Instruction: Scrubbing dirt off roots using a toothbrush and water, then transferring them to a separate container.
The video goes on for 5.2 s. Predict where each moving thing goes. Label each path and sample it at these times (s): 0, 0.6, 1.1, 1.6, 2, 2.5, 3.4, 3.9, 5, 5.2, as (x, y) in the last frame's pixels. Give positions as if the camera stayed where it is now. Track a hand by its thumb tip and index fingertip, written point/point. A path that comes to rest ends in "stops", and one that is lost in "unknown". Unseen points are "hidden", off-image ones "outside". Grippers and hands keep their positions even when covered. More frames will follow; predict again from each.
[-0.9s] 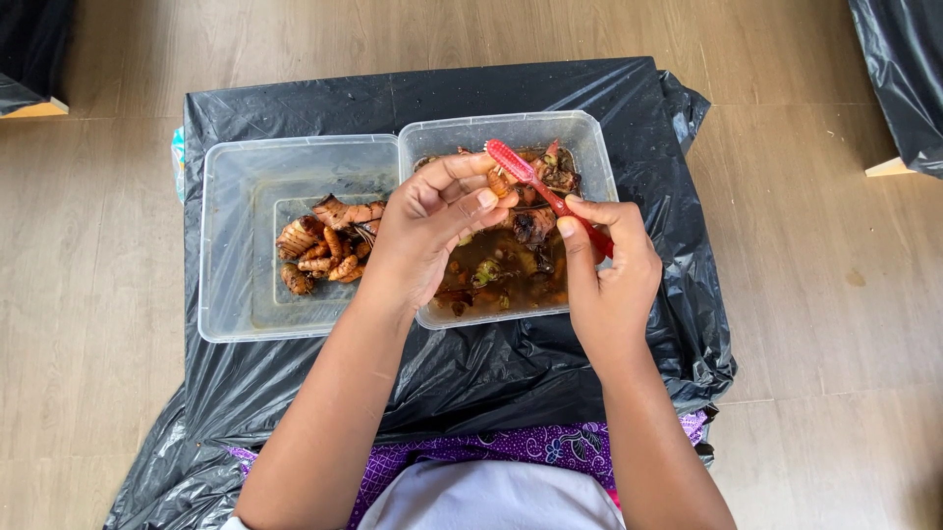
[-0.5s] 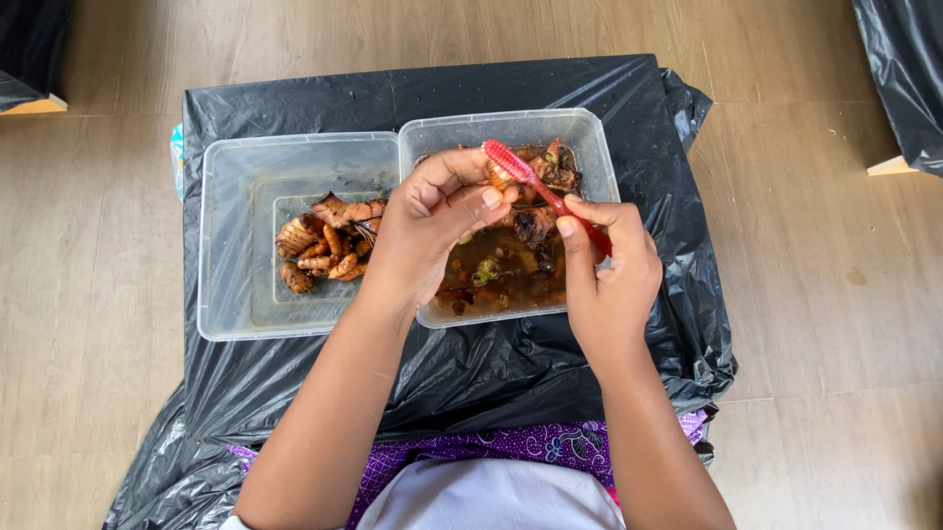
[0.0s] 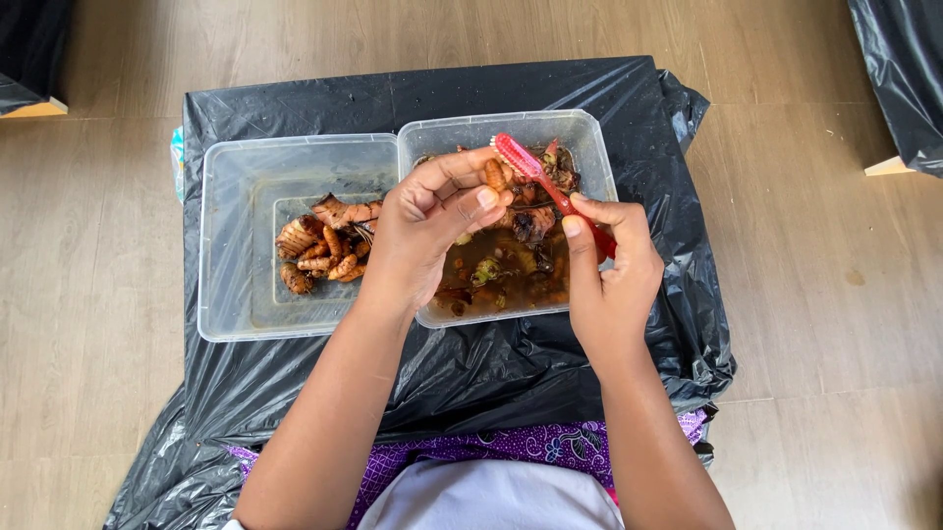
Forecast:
small orange turmeric root piece: (495, 175) (487, 173) (489, 173) (498, 183) (472, 164) (491, 179) (488, 179) (461, 155) (486, 178) (486, 179)
left hand: (492, 195)/(489, 156) (478, 179)/(486, 143) (482, 182)/(488, 150) (490, 196)/(501, 168) (466, 176)/(471, 143) (487, 191)/(485, 165) (486, 193)/(482, 169) (458, 170)/(449, 147) (487, 190)/(477, 169) (488, 189)/(476, 169)

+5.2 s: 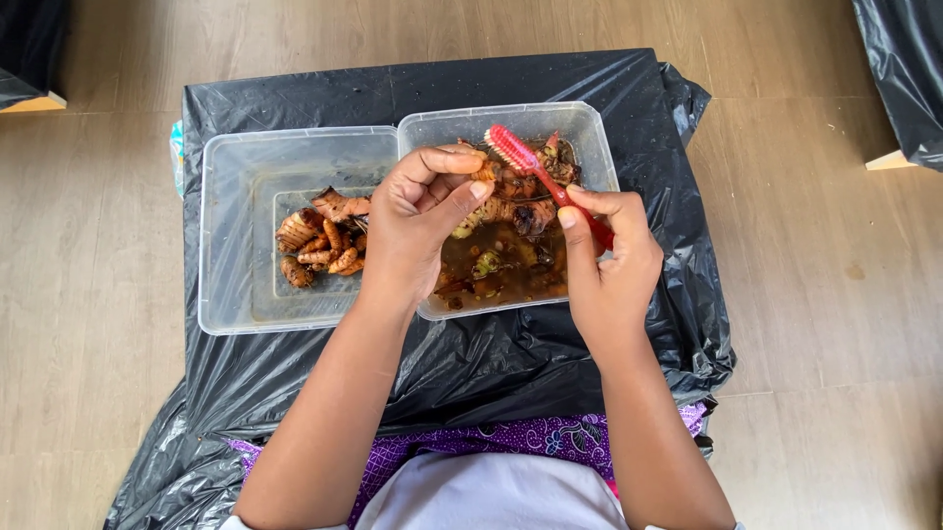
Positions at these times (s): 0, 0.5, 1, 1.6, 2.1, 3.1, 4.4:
left hand: (485, 183)/(473, 163) (484, 182)/(466, 167) (482, 181)/(465, 173) (477, 180)/(463, 173) (477, 180)/(461, 172) (480, 179)/(458, 165) (493, 262)/(486, 241)

